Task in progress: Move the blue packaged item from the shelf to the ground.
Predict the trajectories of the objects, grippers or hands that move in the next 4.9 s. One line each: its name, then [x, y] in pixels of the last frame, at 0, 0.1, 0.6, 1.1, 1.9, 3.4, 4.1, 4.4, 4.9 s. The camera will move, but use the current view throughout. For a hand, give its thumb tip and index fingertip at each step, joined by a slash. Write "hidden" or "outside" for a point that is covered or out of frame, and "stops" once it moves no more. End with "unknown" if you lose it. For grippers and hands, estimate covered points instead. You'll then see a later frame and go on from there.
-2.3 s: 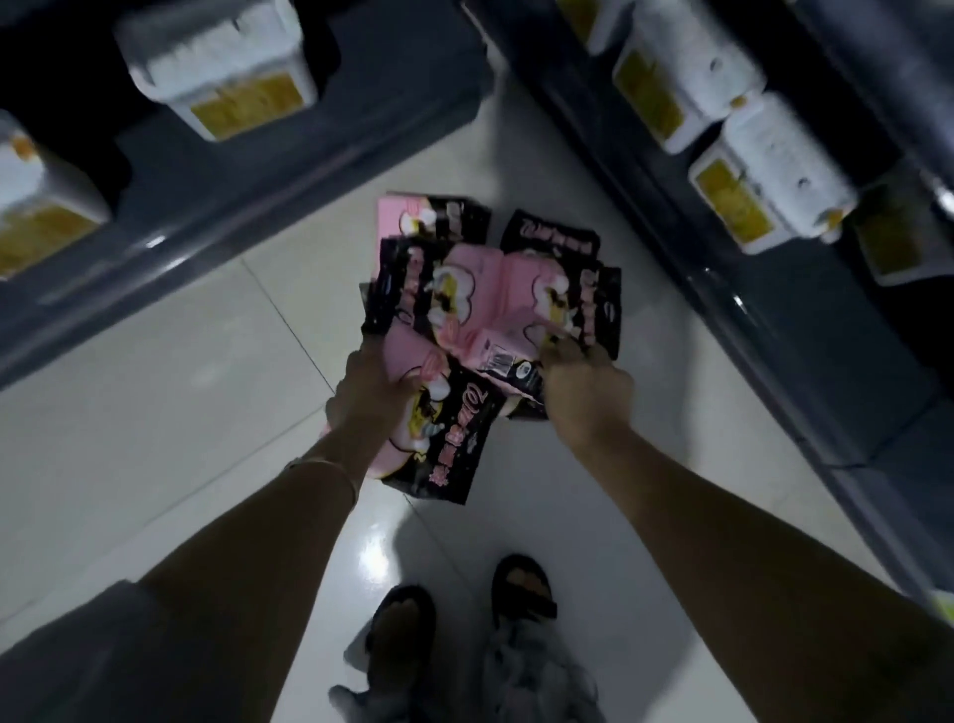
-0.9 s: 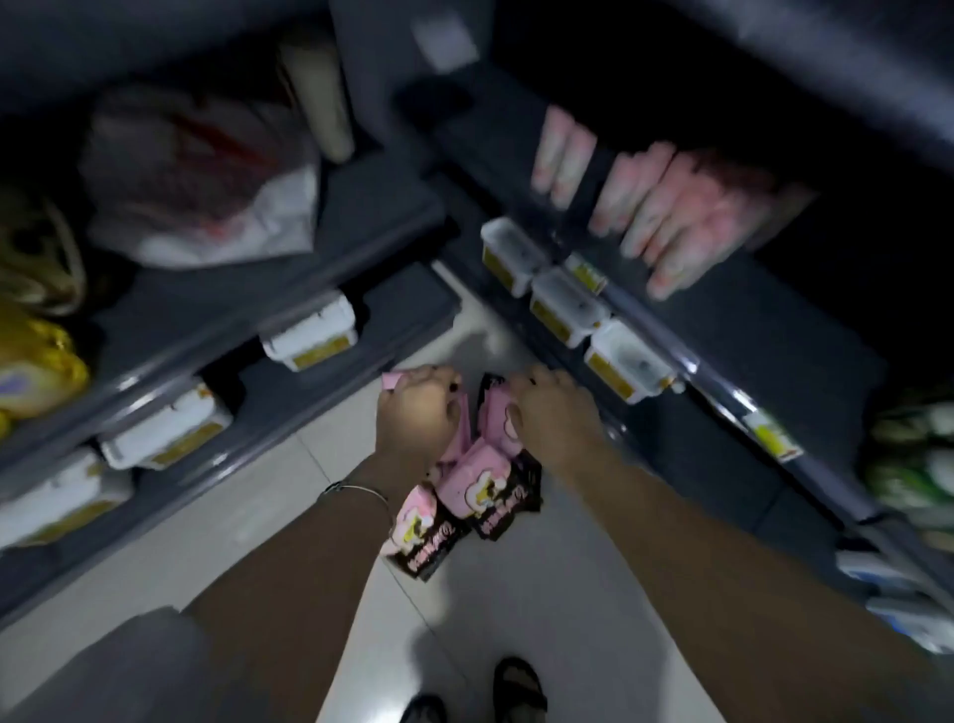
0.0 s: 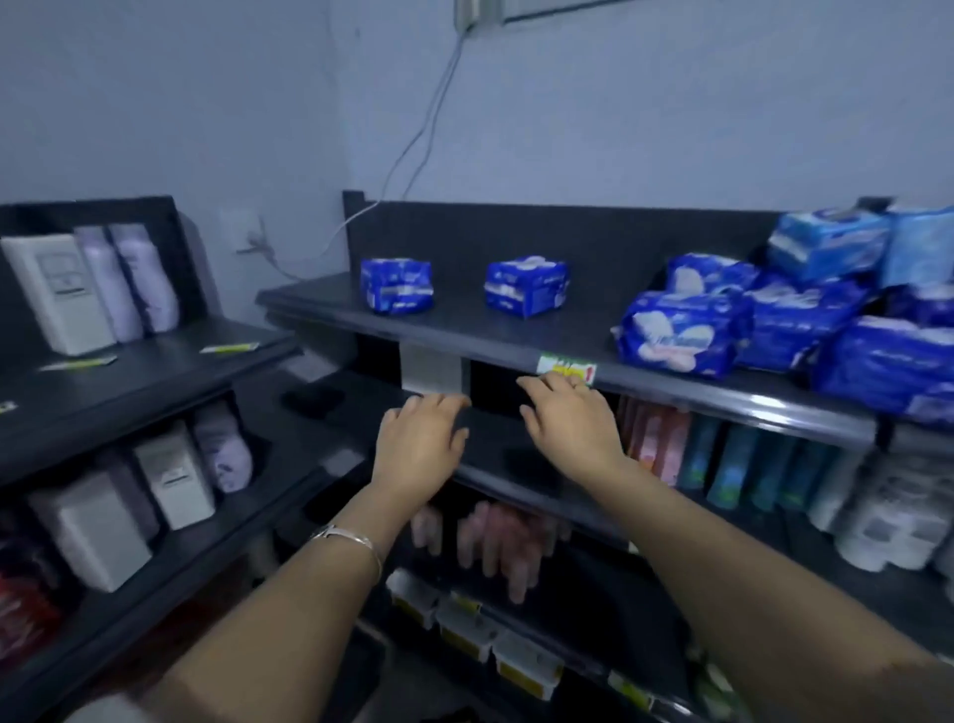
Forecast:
dark blue sanitary pad pack: [681, 331] [681, 331] [681, 331] [681, 331] [681, 331] [594, 294] [560, 290] [625, 355] [722, 554]
dark blue sanitary pad pack: [711, 276] [711, 276] [711, 276] [711, 276] [687, 286] [655, 300] [654, 274] [743, 346] [878, 602]
left hand: [466, 419]/[467, 390] [503, 388]/[503, 362] [610, 298]/[610, 277] [625, 264]/[627, 247] [661, 289]/[660, 288] [591, 313]/[582, 264] [561, 290]/[555, 243] [649, 347]/[635, 299] [741, 537]/[727, 486]
right hand: [524, 404]/[523, 376] [560, 373]/[561, 351] [667, 286]/[658, 262] [666, 265]/[664, 245] [700, 298]/[707, 267] [666, 302]/[667, 265] [667, 275]/[690, 225] [759, 345]/[787, 292] [884, 592]/[934, 539]

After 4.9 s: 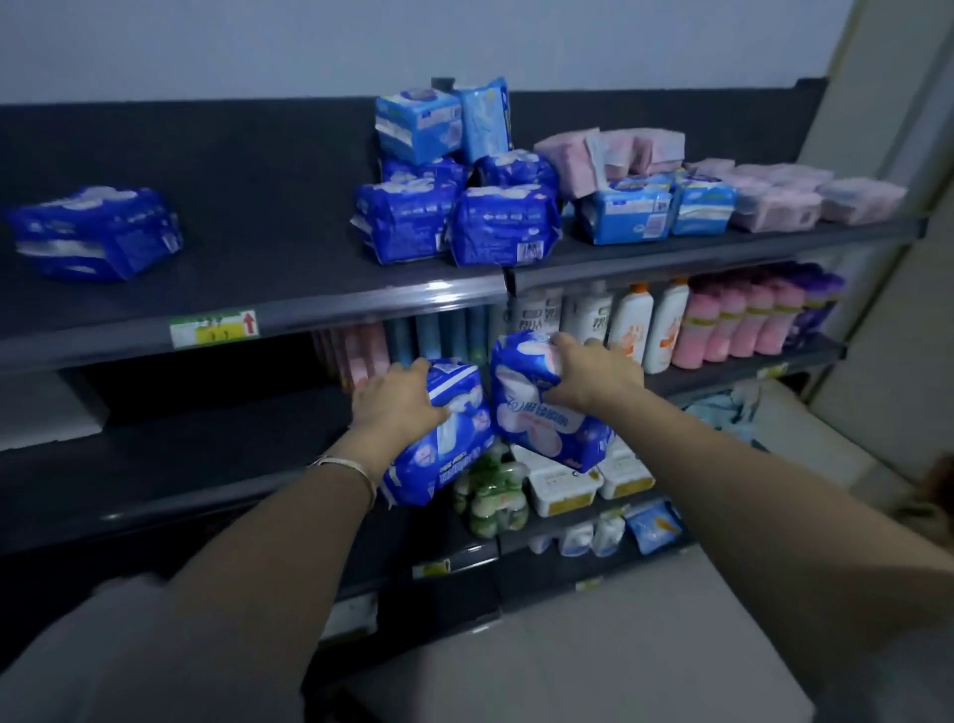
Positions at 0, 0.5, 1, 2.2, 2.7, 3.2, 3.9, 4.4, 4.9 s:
dark blue sanitary pad pack: [443, 432] [461, 573] [467, 700] [465, 668] [465, 668] hidden hidden hidden hidden
dark blue sanitary pad pack: [544, 402] [534, 559] [519, 679] [519, 664] [519, 664] hidden hidden hidden hidden
left hand: [452, 408]/[427, 369] [462, 563]/[447, 529] [466, 692]/[450, 659] [465, 620]/[464, 617] [437, 438]/[435, 426] [350, 265]/[346, 235] [24, 228]/[13, 191] [68, 204]/[48, 180] [72, 202]/[27, 195]
right hand: [545, 394]/[557, 340] [535, 554]/[546, 508] [520, 679]/[529, 642] [505, 615]/[506, 599] [490, 429]/[489, 410] [422, 241]/[420, 217] [106, 192]/[102, 171] [110, 173]/[115, 159] [92, 198]/[114, 176]

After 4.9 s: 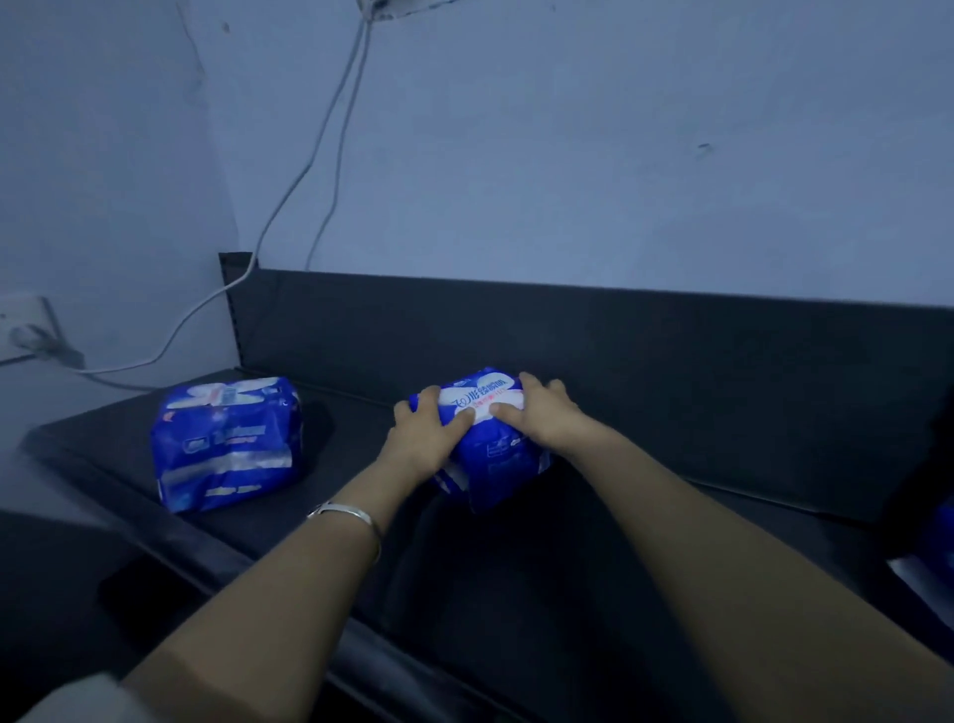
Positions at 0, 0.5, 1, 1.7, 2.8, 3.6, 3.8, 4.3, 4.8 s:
dark blue sanitary pad pack: [480, 437] [515, 438] [525, 501] [424, 463] [436, 461] outside hidden hidden hidden
dark blue sanitary pad pack: [227, 443] [227, 443] [227, 443] [222, 432] [263, 433] [144, 665] outside hidden hidden
left hand: [469, 409]/[438, 385] [476, 416]/[461, 361] [483, 464]/[495, 423] [260, 444]/[250, 377] [249, 452]/[266, 404] [87, 501]/[103, 511] outside outside outside
right hand: [490, 403]/[521, 371] [552, 449]/[569, 396] [528, 490]/[509, 405] [380, 418]/[399, 384] [414, 439]/[424, 384] [393, 628]/[455, 449] unknown

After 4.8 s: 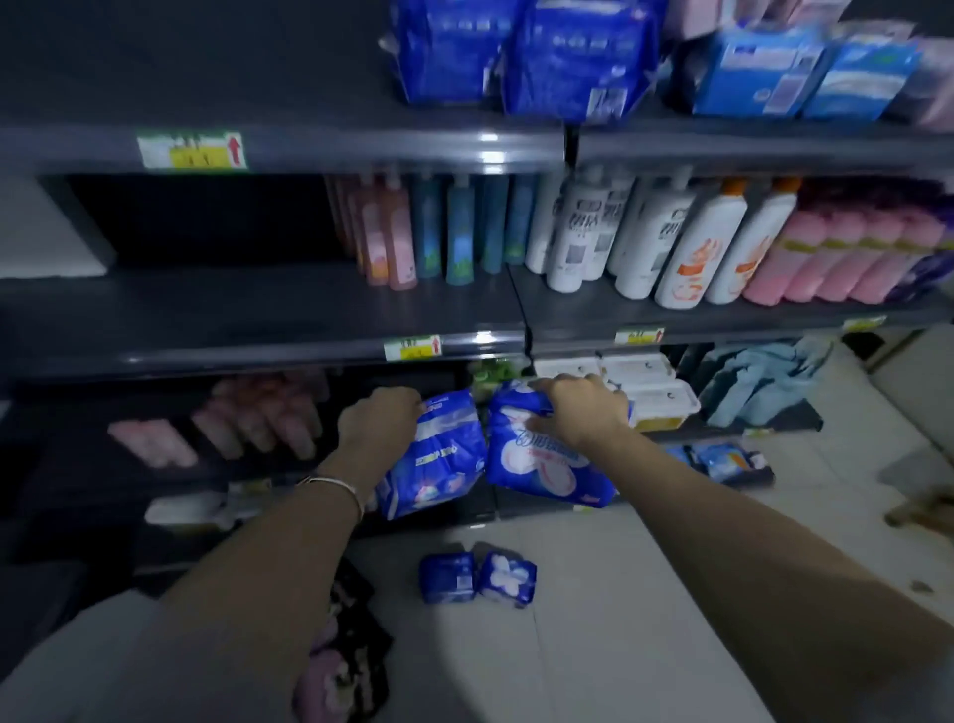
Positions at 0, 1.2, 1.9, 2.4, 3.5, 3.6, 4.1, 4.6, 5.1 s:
dark blue sanitary pad pack: [546, 447] [505, 630] stops
dark blue sanitary pad pack: [434, 453] [455, 633] [458, 623] stops
dark blue sanitary pad pack: [452, 49] [452, 49] [452, 49] [452, 49] [452, 49] [452, 49] [452, 49] [443, 40] [431, 36]
left hand: [417, 397]/[414, 410] [438, 624]/[436, 604] [464, 595]/[462, 583] [490, 491]/[492, 467] outside outside outside outside outside
right hand: [525, 417]/[531, 384] [495, 663]/[490, 620] [502, 604]/[500, 585] [535, 491]/[540, 468] [710, 7]/outside outside outside outside outside

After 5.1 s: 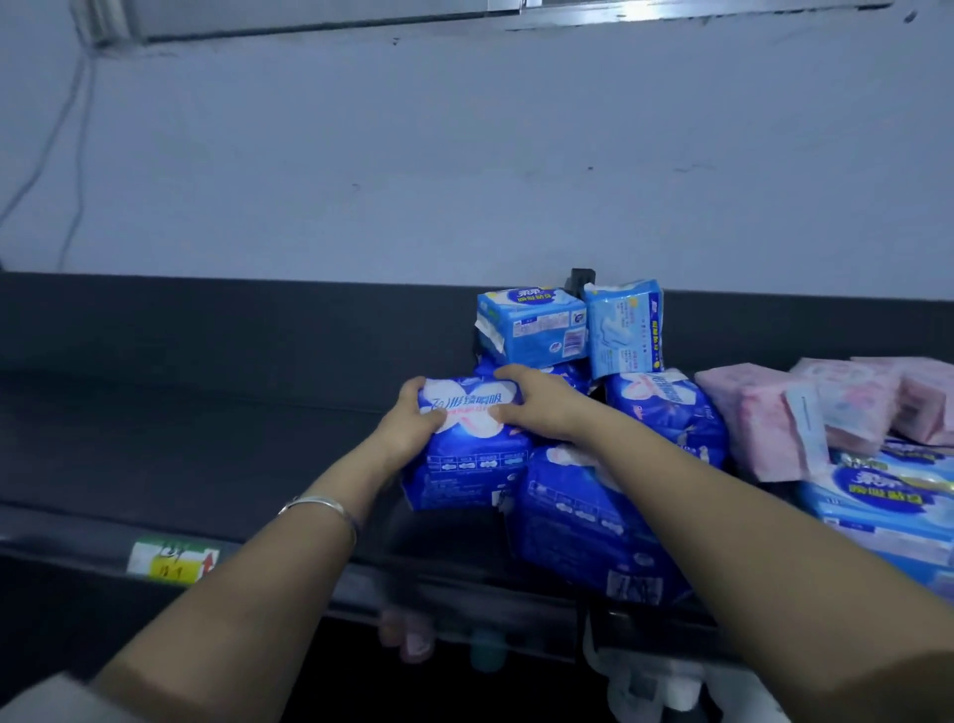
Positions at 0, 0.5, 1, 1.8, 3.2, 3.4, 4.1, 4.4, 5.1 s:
dark blue sanitary pad pack: [465, 443] [389, 462] [385, 474] [400, 516] outside outside outside outside outside
dark blue sanitary pad pack: [596, 525] [596, 525] [589, 522] [624, 519] outside outside outside outside outside
left hand: [439, 414]/[423, 379] [390, 415]/[373, 381] [447, 474]/[450, 388] [440, 493]/[459, 392] outside outside outside outside outside
right hand: [490, 409]/[496, 370] [440, 453]/[446, 395] [539, 498]/[588, 452] [632, 558]/[642, 460] outside outside outside outside outside

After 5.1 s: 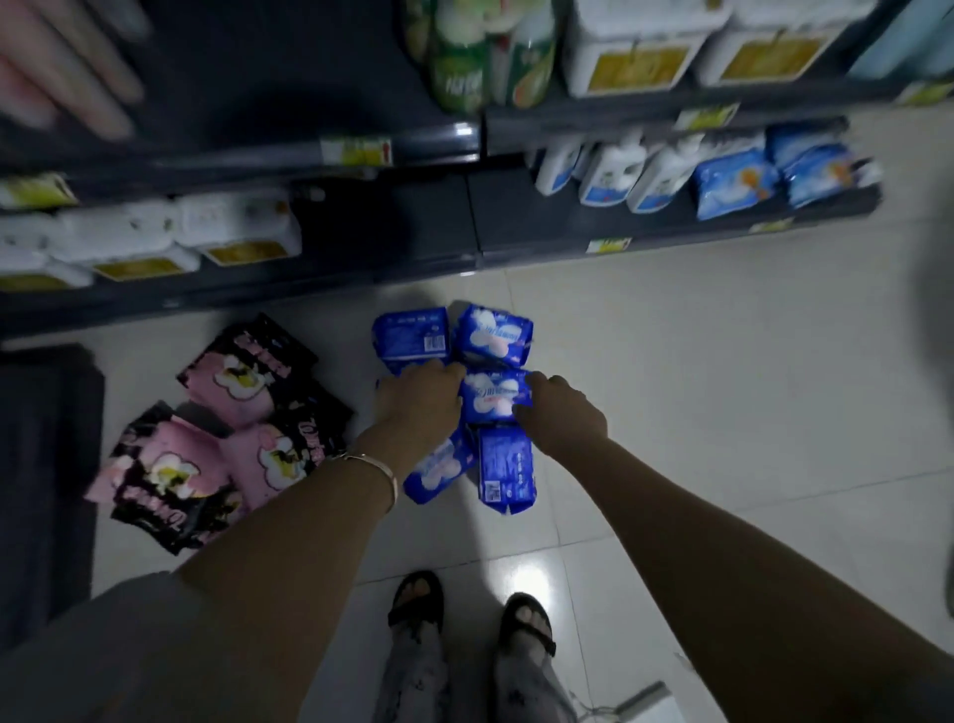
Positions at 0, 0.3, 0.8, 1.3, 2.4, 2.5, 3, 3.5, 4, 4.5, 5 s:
left hand: [457, 389]/[456, 364] [485, 206]/[486, 176] unknown
right hand: [517, 403]/[528, 381] [592, 234]/[599, 199] unknown

